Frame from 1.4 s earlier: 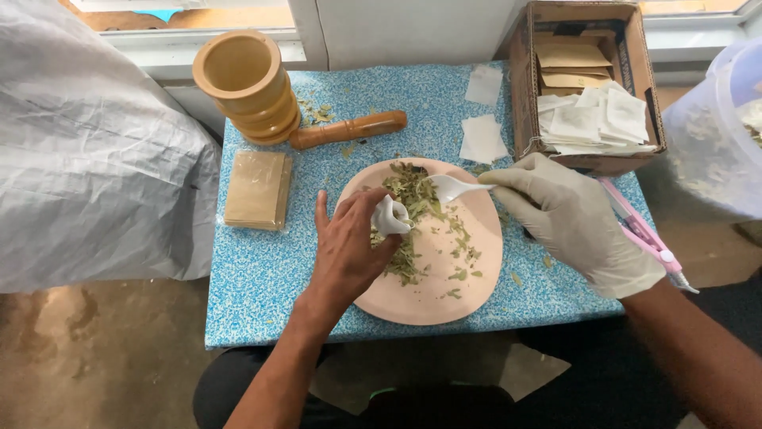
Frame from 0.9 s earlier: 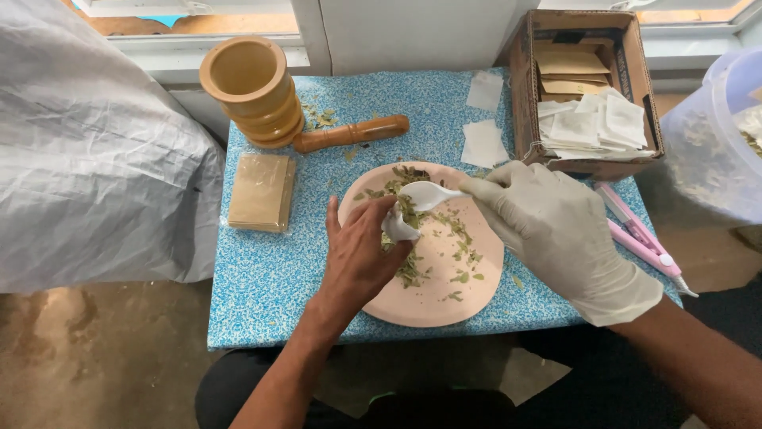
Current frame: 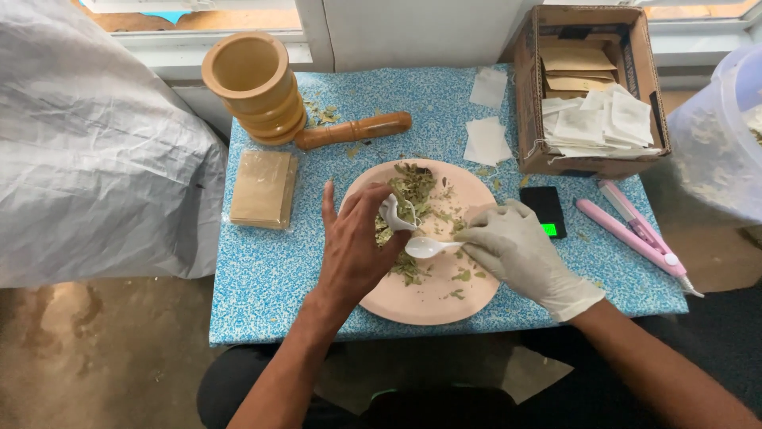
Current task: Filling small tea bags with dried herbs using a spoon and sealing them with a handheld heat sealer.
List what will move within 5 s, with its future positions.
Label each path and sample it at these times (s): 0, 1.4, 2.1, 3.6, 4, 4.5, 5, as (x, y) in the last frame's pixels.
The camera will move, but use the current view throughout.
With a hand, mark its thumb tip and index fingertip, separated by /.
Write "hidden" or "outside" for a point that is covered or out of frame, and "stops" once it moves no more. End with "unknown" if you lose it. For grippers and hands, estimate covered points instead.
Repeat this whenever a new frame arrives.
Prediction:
white plastic spoon: (436, 247) (450, 235) stops
white tea bag with string: (395, 214) (414, 213) (415, 216) (407, 223) (403, 217) (361, 192) (361, 191)
left hand: (408, 233)/(393, 193) (419, 229)/(410, 192) (414, 230)/(409, 202) (405, 235)/(407, 203) (397, 230)/(397, 199) (362, 205)/(351, 178) (362, 205)/(350, 178)
right hand: (461, 247)/(460, 240) (449, 204)/(443, 198) (445, 206)/(441, 202) (440, 226)/(435, 197) (453, 204)/(451, 200) (438, 263)/(435, 248) (422, 257)/(427, 252)

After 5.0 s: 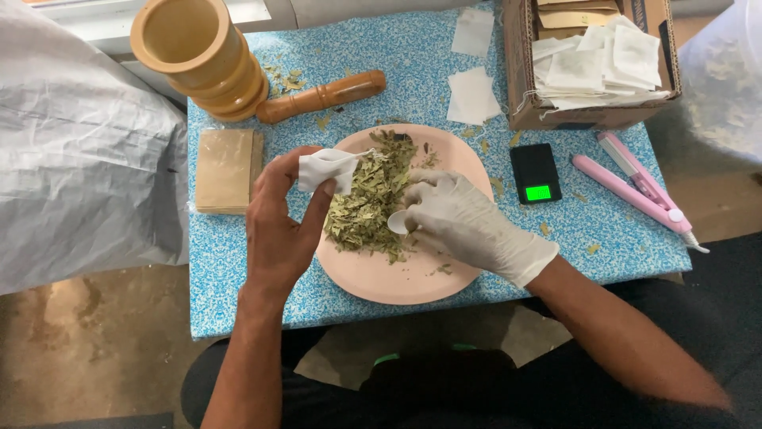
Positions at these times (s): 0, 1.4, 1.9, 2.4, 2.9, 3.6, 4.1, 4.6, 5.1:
white tea bag with string: (327, 170) (345, 167) (394, 176) (407, 172) (418, 174) (401, 182) (406, 173) (346, 150) (351, 151)
left hand: (330, 186)/(313, 157) (354, 183)/(329, 138) (403, 195)/(380, 150) (399, 187)/(397, 176) (385, 185)/(393, 165) (398, 193)/(385, 160) (390, 185)/(393, 168) (331, 170)/(336, 151) (340, 173)/(344, 153)
right hand: (409, 231)/(413, 226) (456, 108)/(440, 117) (417, 175)/(411, 159) (429, 154)/(416, 162) (423, 161)/(411, 154) (433, 161)/(423, 154) (451, 153)/(438, 138) (638, 167)/(656, 148) (613, 196)/(638, 175)

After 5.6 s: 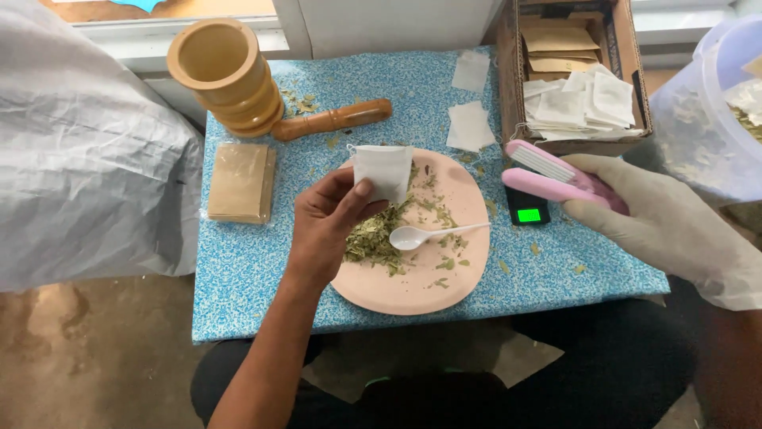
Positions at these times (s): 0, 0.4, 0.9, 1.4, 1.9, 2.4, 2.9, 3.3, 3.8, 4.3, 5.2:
white tea bag with string: (382, 172) (390, 176) (409, 200) (415, 205) (415, 206) hidden hidden hidden hidden hidden (426, 261)
pink handheld heat sealer: (562, 182) (443, 168) (448, 164) (454, 170) (453, 172) (440, 200) (446, 204) (445, 207) (444, 212) (451, 219) (455, 233)
left hand: (366, 189)/(374, 173) (376, 193)/(386, 176) (392, 202)/(402, 188) (396, 206)/(406, 187) (364, 188)/(398, 179) (389, 199)/(396, 192) (391, 212)/(398, 202) (388, 209)/(394, 199) (393, 223)/(401, 209) (395, 225)/(399, 216) (393, 218)/(390, 210)
right hand: (566, 207)/(558, 163) (465, 192)/(449, 149) (456, 197)/(428, 153) (458, 203)/(438, 165) (459, 203)/(437, 167) (448, 224)/(430, 188) (453, 230)/(435, 192) (453, 231)/(438, 206) (455, 231)/(431, 206) (459, 241)/(440, 212) (464, 252)/(443, 226)

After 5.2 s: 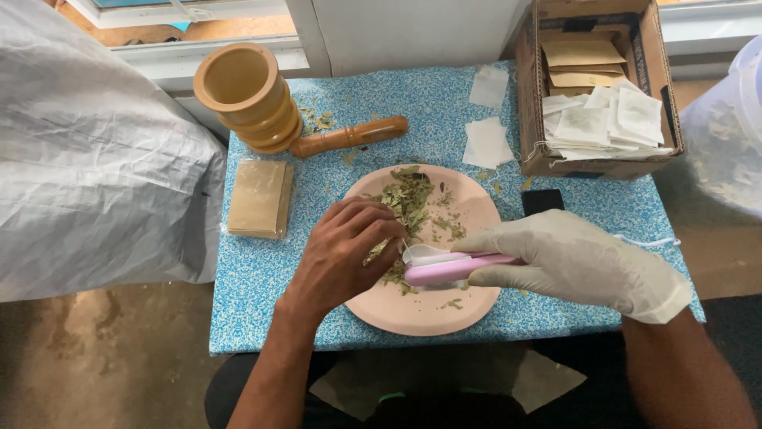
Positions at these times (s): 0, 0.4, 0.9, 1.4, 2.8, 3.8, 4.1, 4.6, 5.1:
white tea bag with string: (437, 286) (430, 270) (421, 248) (431, 250) stops
pink handheld heat sealer: (463, 267) (460, 226) (458, 228) (454, 229) (447, 222) stops
left hand: (405, 242)/(401, 234) (375, 221)/(403, 193) (419, 244)/(429, 225) (424, 250)/(434, 234) (425, 247)/(431, 230) stops
right hand: (476, 279)/(455, 250) (479, 246)/(456, 208) (474, 249)/(448, 208) (470, 247)/(445, 207) (462, 244)/(439, 201) stops

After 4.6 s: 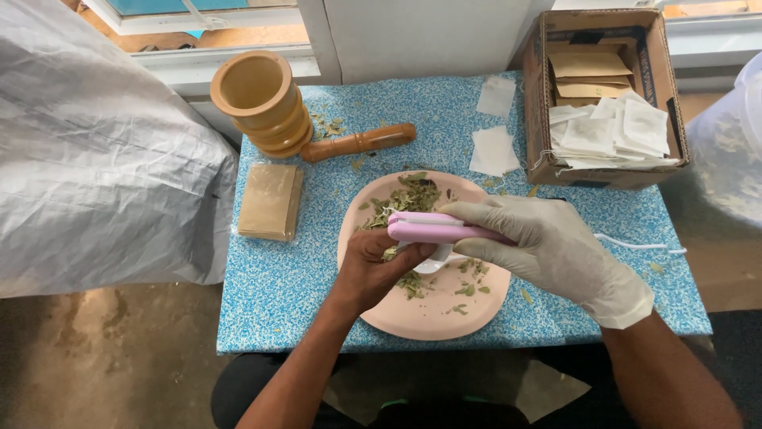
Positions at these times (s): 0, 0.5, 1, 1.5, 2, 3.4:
right hand: (466, 249)/(445, 206) (467, 250)/(446, 207) (466, 246)/(445, 205) (465, 246)/(443, 203) (466, 249)/(443, 206) (458, 231)/(447, 198)

